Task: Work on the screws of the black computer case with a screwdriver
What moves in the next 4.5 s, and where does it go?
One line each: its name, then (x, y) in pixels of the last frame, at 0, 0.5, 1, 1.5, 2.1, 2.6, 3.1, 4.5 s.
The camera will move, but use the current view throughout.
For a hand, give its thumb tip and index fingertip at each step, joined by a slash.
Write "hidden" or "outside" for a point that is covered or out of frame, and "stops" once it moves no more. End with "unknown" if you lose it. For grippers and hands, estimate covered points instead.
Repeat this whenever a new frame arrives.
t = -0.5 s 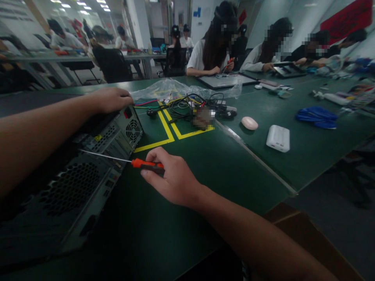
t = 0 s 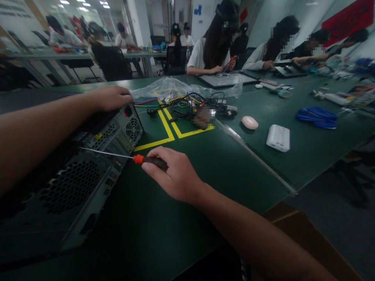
right hand: (138, 164)/(145, 164) (143, 173)/(146, 160) (148, 172)/(147, 161) (147, 170)/(146, 161) (140, 159)/(146, 161) (146, 167)/(148, 159) (143, 166)/(145, 161) (146, 167)/(153, 160)

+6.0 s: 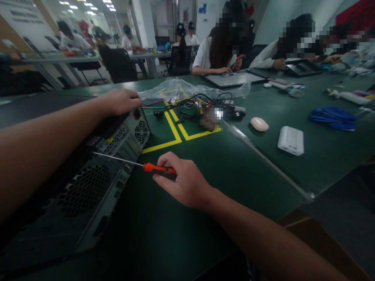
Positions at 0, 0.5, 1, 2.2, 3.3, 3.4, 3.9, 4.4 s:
right hand: (153, 178)/(159, 171) (153, 176)/(159, 170) (150, 171)/(155, 169) (153, 174)/(159, 169) (149, 177)/(156, 168) (152, 178)/(158, 168) stops

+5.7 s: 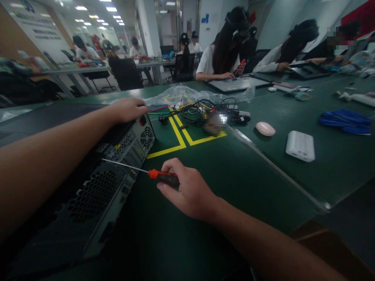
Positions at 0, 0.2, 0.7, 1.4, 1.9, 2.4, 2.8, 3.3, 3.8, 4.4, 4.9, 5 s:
right hand: (157, 187)/(160, 176) (158, 185)/(162, 178) (157, 185)/(161, 178) (156, 184)/(160, 178) (152, 184)/(157, 176) (158, 184)/(161, 178) (158, 183)/(162, 178) (157, 183)/(162, 179) (157, 177)/(159, 181) (160, 185)/(163, 177) stops

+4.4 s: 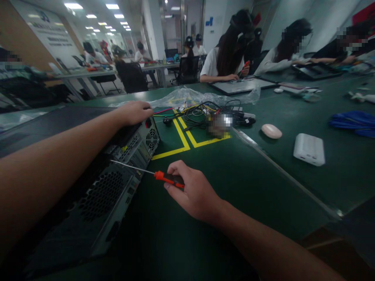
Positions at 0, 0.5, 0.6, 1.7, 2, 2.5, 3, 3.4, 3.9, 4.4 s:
right hand: (165, 187)/(167, 179) (164, 186)/(166, 179) (165, 185)/(166, 179) (162, 182)/(165, 179) (162, 180)/(163, 179) (160, 184)/(161, 183) (157, 186)/(160, 187) (157, 187)/(162, 190) (156, 188)/(162, 192) (164, 183)/(166, 177)

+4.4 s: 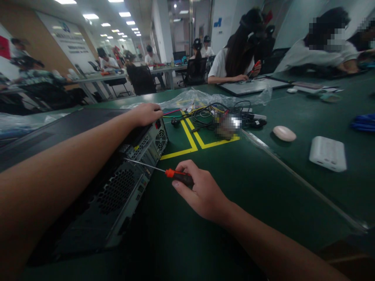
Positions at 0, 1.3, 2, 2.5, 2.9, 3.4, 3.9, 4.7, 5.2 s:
right hand: (173, 183)/(175, 177) (173, 183)/(175, 178) (172, 179)/(172, 175) (172, 177)/(172, 173) (171, 175)/(172, 172) (171, 181)/(172, 173) (169, 179)/(170, 172) (173, 183)/(175, 175) (174, 185)/(175, 176)

